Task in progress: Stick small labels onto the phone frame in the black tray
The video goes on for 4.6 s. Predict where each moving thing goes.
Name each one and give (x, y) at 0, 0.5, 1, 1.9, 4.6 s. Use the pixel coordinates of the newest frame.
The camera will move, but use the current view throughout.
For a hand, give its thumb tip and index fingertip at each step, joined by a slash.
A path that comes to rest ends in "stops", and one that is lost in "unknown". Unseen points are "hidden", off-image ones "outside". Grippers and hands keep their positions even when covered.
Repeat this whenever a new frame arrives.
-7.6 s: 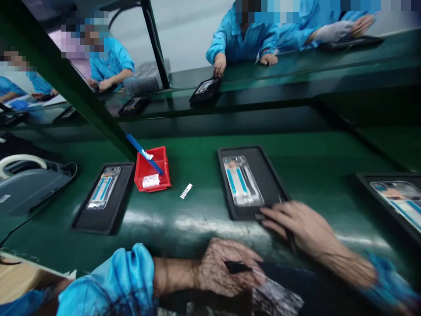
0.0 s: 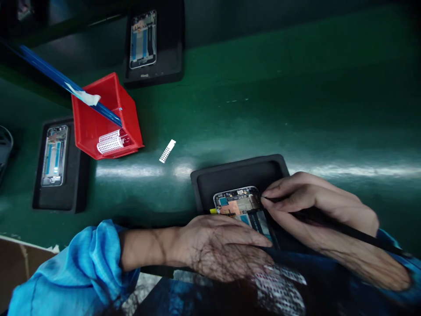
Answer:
black tray with phone frame: (242, 211) (242, 211) (294, 146) outside outside
label sheets with blue film: hidden hidden (285, 306) (253, 218) (251, 214)
black tweezers: (339, 228) hidden hidden (325, 221) (316, 212)

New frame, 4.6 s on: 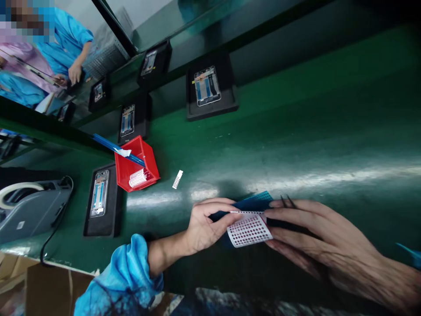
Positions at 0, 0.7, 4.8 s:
label sheets with blue film: (248, 223) (248, 225) (270, 263)
left hand: (242, 216)/(241, 215) (234, 207)/(235, 207) (255, 250)/(257, 247)
right hand: (271, 236)/(266, 234) (280, 247)/(262, 252) unknown

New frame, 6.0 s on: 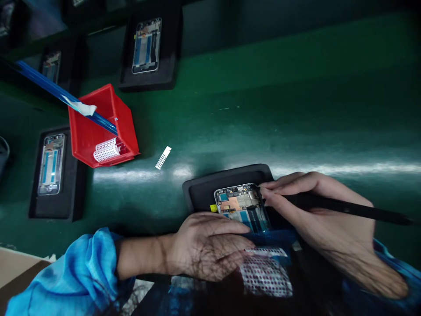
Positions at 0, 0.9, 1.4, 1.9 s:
black tray with phone frame: (236, 212) (236, 212) (236, 212) (288, 141)

